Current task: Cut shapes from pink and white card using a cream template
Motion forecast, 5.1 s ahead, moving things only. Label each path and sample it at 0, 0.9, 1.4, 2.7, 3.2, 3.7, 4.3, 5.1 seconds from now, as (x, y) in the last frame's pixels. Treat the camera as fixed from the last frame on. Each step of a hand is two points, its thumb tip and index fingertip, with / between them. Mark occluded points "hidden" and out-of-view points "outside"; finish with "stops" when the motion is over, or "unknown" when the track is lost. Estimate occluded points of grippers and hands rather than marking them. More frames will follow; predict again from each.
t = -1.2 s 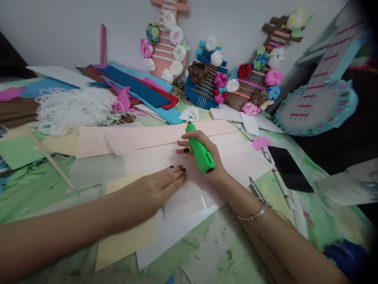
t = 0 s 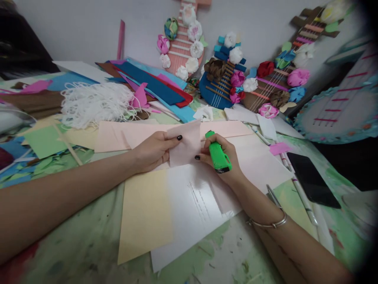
green utility knife: (218, 155) (220, 153) (222, 153) (232, 145) (215, 156) (201, 166) (195, 169) (201, 162)
large pale pink card sheet: (208, 163) (207, 164) (208, 164) (210, 164) (207, 169) (202, 170) (197, 170) (200, 169)
left hand: (172, 139)/(174, 141) (167, 158)/(166, 152) (168, 158)/(168, 150) (174, 177)/(174, 180) (177, 212)/(198, 194) (171, 196)/(180, 180) stops
right hand: (180, 155)/(194, 149) (184, 151)/(194, 148) (185, 151)/(196, 148) (197, 138)/(203, 137) (179, 155)/(187, 151) (172, 170)/(171, 162) (170, 172)/(169, 164) (173, 168)/(175, 156)

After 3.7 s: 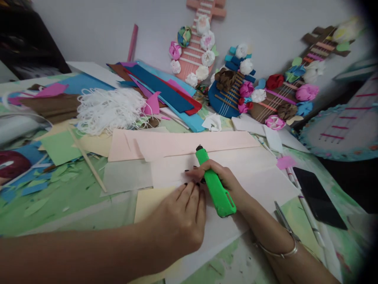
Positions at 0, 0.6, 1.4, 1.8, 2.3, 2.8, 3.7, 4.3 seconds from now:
green utility knife: (215, 184) (208, 186) (215, 180) (244, 158) (260, 169) (264, 183) (329, 204) (308, 197)
large pale pink card sheet: (213, 185) (207, 184) (210, 184) (217, 179) (226, 185) (224, 187) stops
left hand: (185, 213)/(193, 196) (182, 213)/(187, 195) (185, 214)/(189, 195) (191, 217)/(201, 205) (188, 220)/(202, 210) (182, 218)/(203, 217) (196, 235)/(206, 234) (197, 232)/(209, 231)
right hand: (185, 185)/(184, 178) (183, 187)/(182, 179) (186, 183)/(188, 172) (214, 154)/(218, 146) (240, 178)/(236, 169) (267, 185)/(263, 181) (289, 184)/(282, 191) (280, 195)/(266, 173)

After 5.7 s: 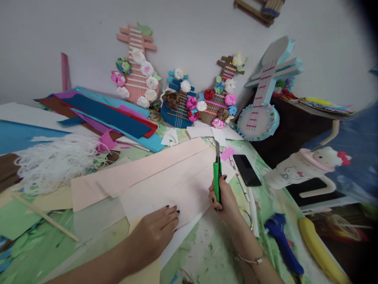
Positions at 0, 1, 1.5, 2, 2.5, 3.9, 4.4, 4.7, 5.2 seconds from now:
green utility knife: (217, 178) (206, 169) (199, 173) (196, 167) (190, 171) (187, 170) (188, 170) stops
large pale pink card sheet: (176, 188) (183, 180) (181, 178) (181, 176) stops
left hand: (158, 227)/(167, 223) (139, 180)/(140, 186) (130, 161)/(130, 160) (131, 162)/(131, 159) (133, 160)/(132, 157) (153, 175)/(151, 176) (152, 169)/(150, 174) (151, 170)/(151, 173) (152, 172)/(156, 176)
right hand: (207, 173)/(197, 188) (187, 178)/(188, 174) (193, 179)/(188, 173) (192, 170)/(184, 164) (186, 172)/(176, 168) (185, 166)/(173, 165) (187, 167)/(174, 166) stops

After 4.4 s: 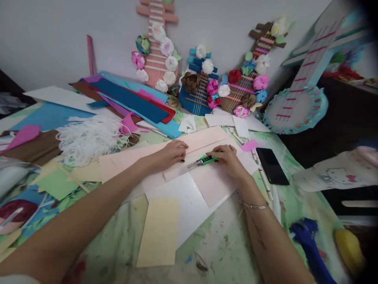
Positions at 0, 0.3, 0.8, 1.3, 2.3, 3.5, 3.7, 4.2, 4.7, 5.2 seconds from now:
green utility knife: (206, 160) (208, 161) (208, 162) (209, 162) (212, 165) (213, 168) (210, 168) (208, 168) (207, 165) (202, 164)
left hand: (169, 156)/(167, 160) (169, 156)/(168, 159) (170, 158)/(173, 163) (172, 164)/(180, 159) (172, 163)/(180, 159) (171, 162)/(180, 159) (172, 162)/(179, 159) (173, 163)/(180, 160) (172, 160)/(179, 159) (167, 160)/(166, 163)
right hand: (206, 157)/(192, 154) (209, 159)/(193, 155) (209, 158)/(193, 156) (208, 159)/(193, 157) (214, 164)/(196, 159) (216, 170)/(198, 163) (213, 169)/(195, 163) (211, 169)/(193, 163) (209, 163)/(192, 158) (204, 163)/(187, 159)

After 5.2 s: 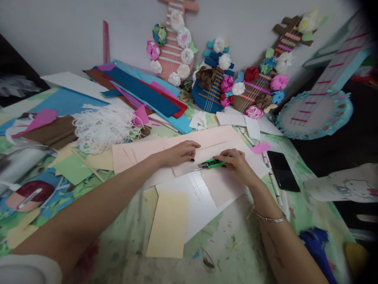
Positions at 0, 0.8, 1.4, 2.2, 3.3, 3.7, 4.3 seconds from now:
left hand: (178, 157)/(177, 159) (179, 155)/(178, 160) (179, 156)/(178, 160) (180, 156)/(177, 159) (179, 154)/(182, 155) (167, 164)/(179, 141) (165, 164)/(178, 144)
right hand: (215, 163)/(198, 157) (219, 167)/(199, 160) (219, 169)/(200, 162) (218, 171)/(200, 164) (214, 172)/(195, 165) stops

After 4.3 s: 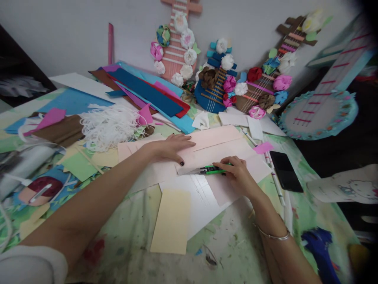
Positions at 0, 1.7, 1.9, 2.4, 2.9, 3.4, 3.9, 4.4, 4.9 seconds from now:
green utility knife: (213, 170) (212, 169) (211, 169) (211, 169) (211, 170) (211, 171) (210, 174) (233, 163) (249, 159)
large pale pink card sheet: (209, 159) (208, 159) (208, 159) (209, 158) (208, 159) (208, 159) (209, 159) (215, 163) (215, 163)
left hand: (168, 163)/(180, 143) (165, 144)/(164, 139) (166, 142)/(165, 137) (185, 156)/(191, 149) (185, 158)/(191, 150) (185, 158)/(190, 150) (185, 159)/(191, 150) (178, 140)/(177, 133) (170, 140)/(169, 135)
right hand: (216, 170)/(198, 164) (216, 169)/(198, 164) (215, 170)/(197, 164) (214, 169)/(196, 163) (216, 170)/(197, 164) (215, 170)/(196, 165) (215, 172)/(195, 167) (230, 167)/(218, 156) (237, 163)/(231, 150)

